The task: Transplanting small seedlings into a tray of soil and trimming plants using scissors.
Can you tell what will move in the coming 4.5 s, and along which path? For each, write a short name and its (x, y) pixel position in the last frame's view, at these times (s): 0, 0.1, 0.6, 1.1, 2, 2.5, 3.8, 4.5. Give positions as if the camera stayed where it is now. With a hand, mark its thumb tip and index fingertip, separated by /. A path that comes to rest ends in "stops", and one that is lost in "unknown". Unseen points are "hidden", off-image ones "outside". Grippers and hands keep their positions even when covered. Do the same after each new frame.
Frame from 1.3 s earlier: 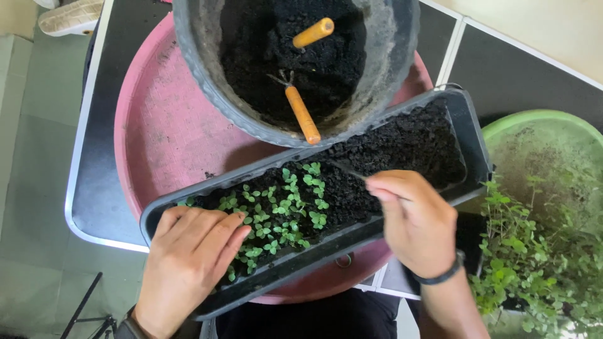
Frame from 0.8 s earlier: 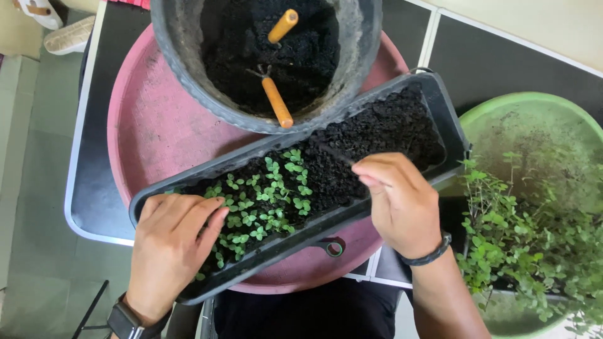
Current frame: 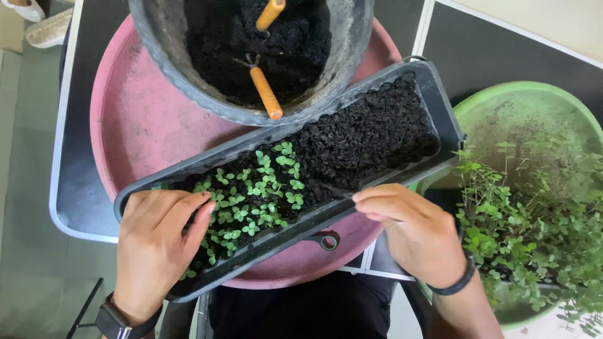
thin metal tool: (343, 192) (348, 181) (339, 152) (338, 158) (315, 186) (302, 178) (321, 169) (313, 182)
right hand: (377, 205)/(358, 209) (377, 198)/(361, 201) (357, 165)/(349, 162) (362, 175)/(352, 172) (343, 201)/(328, 195) (326, 190)/(310, 193) (362, 171)/(347, 170) (342, 187)/(328, 187)

